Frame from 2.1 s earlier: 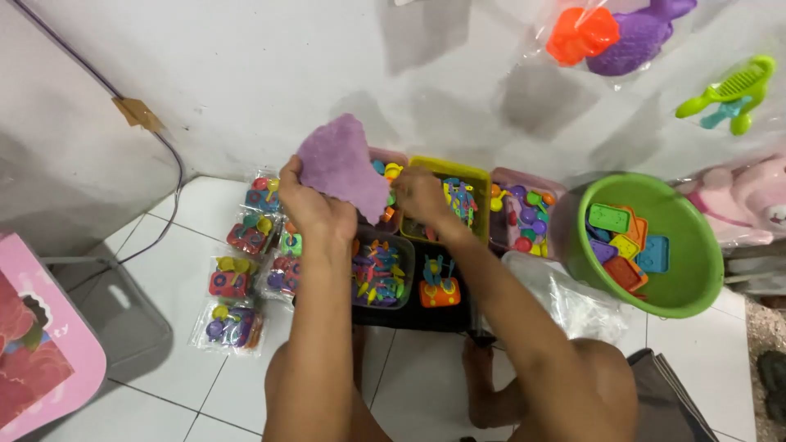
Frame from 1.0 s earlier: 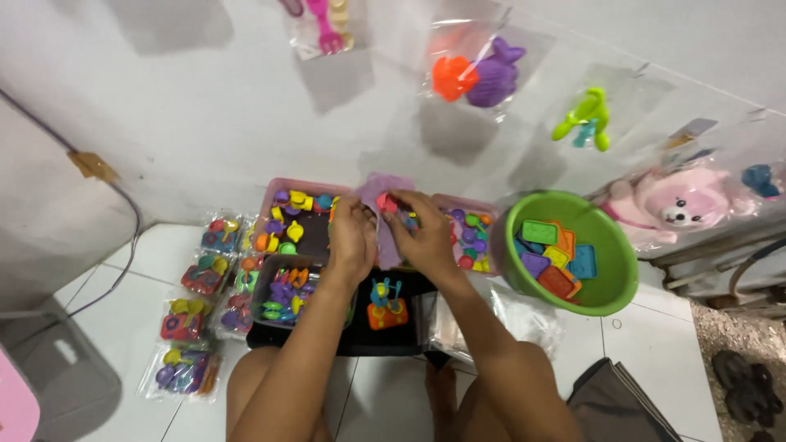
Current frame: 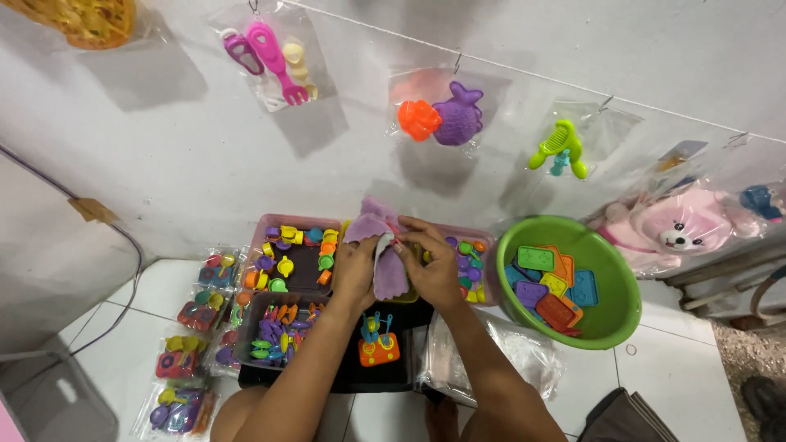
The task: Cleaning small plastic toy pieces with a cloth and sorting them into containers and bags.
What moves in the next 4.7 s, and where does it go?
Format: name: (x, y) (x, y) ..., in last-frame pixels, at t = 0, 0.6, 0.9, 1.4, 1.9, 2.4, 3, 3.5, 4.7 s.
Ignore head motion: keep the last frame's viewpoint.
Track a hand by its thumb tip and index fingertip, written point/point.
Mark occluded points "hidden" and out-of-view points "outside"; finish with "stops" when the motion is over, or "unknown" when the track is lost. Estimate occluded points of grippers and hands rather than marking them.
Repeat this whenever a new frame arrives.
purple cleaning cloth: (379, 243) (379, 245) (380, 240) (396, 249) (384, 247) (388, 247) (383, 247) (387, 253) (397, 258)
left hand: (383, 232)/(382, 240) (374, 236)/(372, 221) (383, 239)/(379, 221) (395, 242)/(389, 228) (380, 236)/(378, 228) (380, 246)/(383, 232) (389, 245)/(386, 236) (370, 232)/(370, 228) (390, 246)/(390, 243)
right hand: (396, 247)/(395, 239) (393, 249)/(392, 242) (393, 249)/(392, 238) (409, 247)/(398, 243) (405, 255)/(398, 241) (408, 263)/(409, 237) (394, 262)/(395, 235) (416, 239)/(420, 244) (406, 260)/(404, 241)

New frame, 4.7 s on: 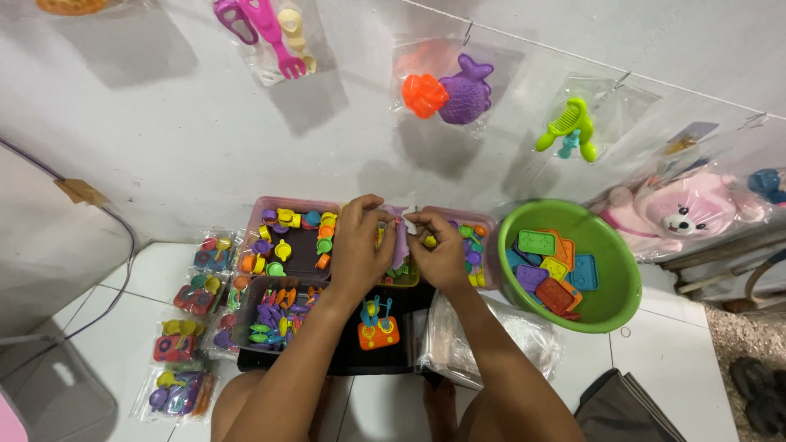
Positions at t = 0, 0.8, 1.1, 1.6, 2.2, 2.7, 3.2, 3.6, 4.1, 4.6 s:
purple cleaning cloth: (399, 237) (405, 237) (416, 238) (396, 248) (407, 235) (410, 239) (412, 246) (412, 240) (409, 240) (404, 248)
left hand: (393, 224)/(392, 221) (394, 222)/(386, 202) (399, 228)/(391, 202) (385, 213)/(389, 230) (396, 217)/(384, 199) (383, 207)/(377, 222) (400, 222)/(392, 221) (403, 236)/(393, 224) (402, 242)/(395, 221) (396, 236)/(390, 217)
right hand: (408, 238)/(407, 219) (415, 227)/(407, 212) (431, 225)/(425, 206) (397, 247)/(399, 211) (417, 221)/(424, 213) (410, 236)/(414, 217) (414, 223)/(416, 214) (415, 224)/(418, 214) (416, 222)/(418, 216) (409, 225)/(409, 211)

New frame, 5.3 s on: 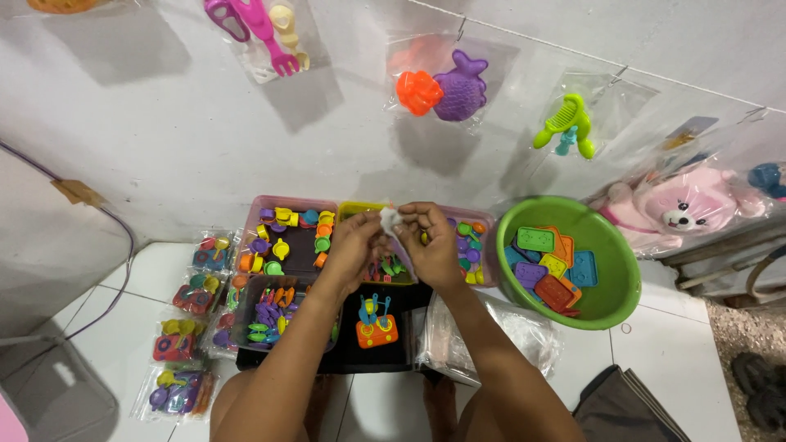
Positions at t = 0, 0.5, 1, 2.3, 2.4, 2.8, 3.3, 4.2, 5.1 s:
small pink toy cup: (390, 223) (391, 224) (387, 211) (375, 207) (375, 202) (382, 212) (389, 221) (394, 229) (386, 203)
left hand: (381, 217)/(386, 217) (386, 218)/(387, 222) (380, 208)/(386, 216) (378, 211)/(373, 199) (376, 217)/(371, 199) (392, 220)/(380, 204) (386, 210)/(387, 212) (391, 218)/(395, 213) (393, 215)/(385, 208)
right hand: (393, 228)/(400, 211) (389, 238)/(391, 216) (401, 224)/(397, 214) (395, 238)/(386, 214) (392, 237)/(390, 216) (393, 232)/(390, 221) (407, 220)/(401, 215) (409, 221)/(402, 210) (425, 212)/(422, 207)

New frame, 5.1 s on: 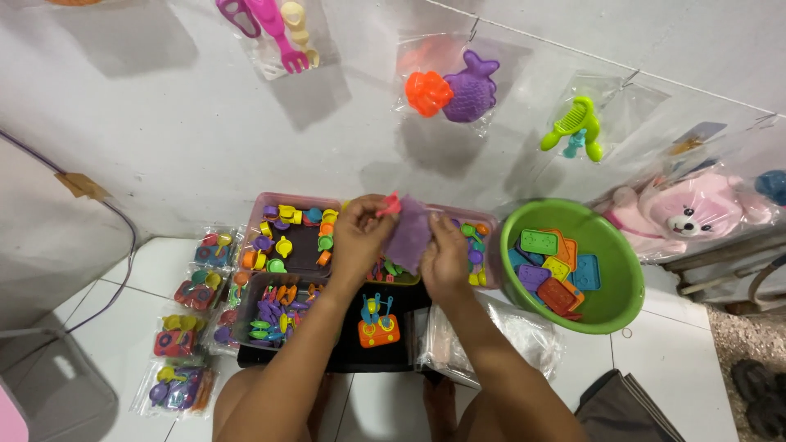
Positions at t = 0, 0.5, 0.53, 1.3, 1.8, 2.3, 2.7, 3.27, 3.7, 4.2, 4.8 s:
purple cleaning cloth: (410, 233) (414, 247) (414, 247) (416, 231) (414, 231) (412, 229) (411, 240) (413, 243) (418, 223) (399, 238) (392, 239)
small pink toy cup: (391, 205) (410, 215) (411, 215) (415, 225) (410, 228) (408, 230) (407, 230) (405, 222) (401, 218) (388, 227) (383, 228)
left hand: (397, 217)/(389, 210) (412, 235)/(412, 229) (411, 235)/(411, 229) (409, 241)/(416, 236) (406, 244)/(412, 243) (404, 238)/(405, 242) (396, 223)/(405, 230) (410, 236)/(410, 208) (404, 232)/(401, 208) (389, 212)/(390, 223) (386, 214)/(386, 218)
right hand: (429, 215)/(425, 209) (425, 219)/(424, 213) (424, 220)/(424, 213) (428, 227)/(433, 216) (421, 224)/(425, 216) (414, 227)/(421, 209) (420, 217)/(421, 210) (428, 215)/(429, 210) (417, 219)/(425, 202) (409, 239)/(407, 215) (401, 243)/(396, 213)

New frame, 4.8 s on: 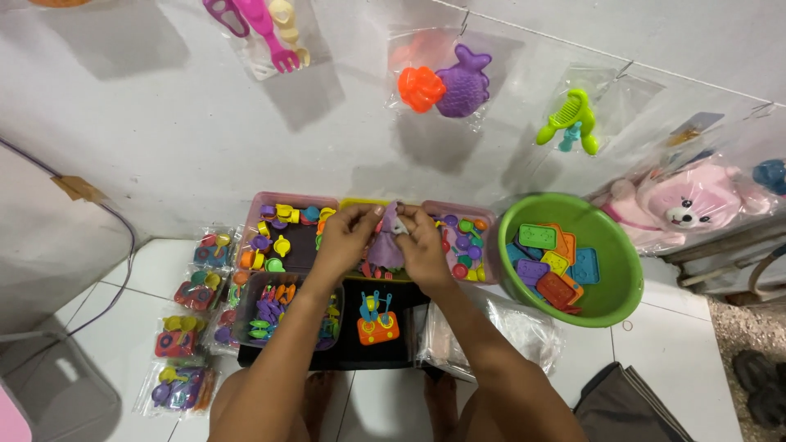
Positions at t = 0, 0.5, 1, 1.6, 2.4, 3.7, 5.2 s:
purple cleaning cloth: (388, 237) (403, 215) (398, 220) (404, 225) stops
small pink toy cup: (378, 226) (377, 204) (378, 204) (397, 213) (394, 218) hidden (397, 226)
left hand: (381, 212)/(382, 215) (382, 219)/(376, 189) (388, 219)/(378, 189) (395, 224)/(401, 210) (398, 229)/(398, 223) (392, 234)/(403, 212) (395, 238)/(401, 212)
right hand: (396, 241)/(391, 210) (407, 225)/(407, 197) (395, 242)/(397, 209) (420, 220)/(417, 216) (414, 218)/(413, 211) (413, 212)/(410, 217) (412, 211)/(408, 222)

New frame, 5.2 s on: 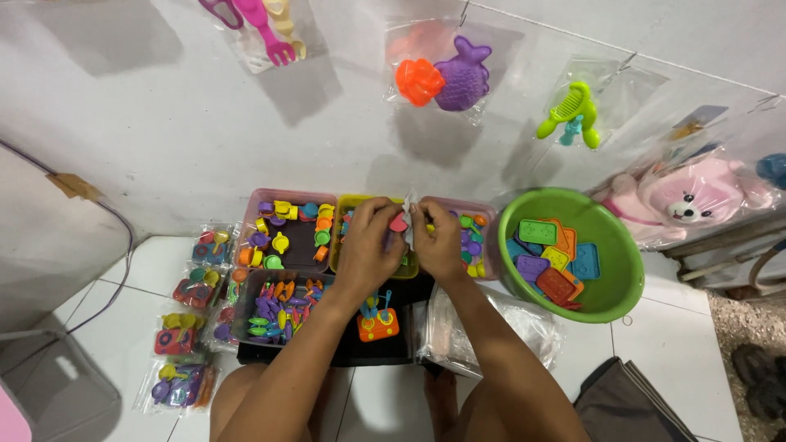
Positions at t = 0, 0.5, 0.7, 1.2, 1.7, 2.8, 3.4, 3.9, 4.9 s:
purple cleaning cloth: (408, 221) (414, 216) (410, 205) (395, 228) (381, 226) (394, 213) (410, 225) (406, 225) (432, 212)
small pink toy cup: (398, 222) (391, 215) (379, 201) (390, 208) hidden (384, 214) (401, 217) (392, 239) hidden
left hand: (396, 234)/(403, 208) (394, 229)/(388, 201) (386, 214)/(371, 195) (394, 209)/(386, 207) (372, 205)/(382, 220) (382, 208)/(376, 217) (412, 233)/(400, 206) (403, 244)/(396, 233) (412, 290)/(413, 282)
right hand: (413, 206)/(409, 218) (433, 196)/(428, 204) (429, 202)/(422, 201) (402, 220)/(396, 224) (382, 234)/(384, 225) (386, 236)/(385, 225) (418, 214)/(416, 220) (404, 219)/(402, 230) (450, 209)/(448, 203)

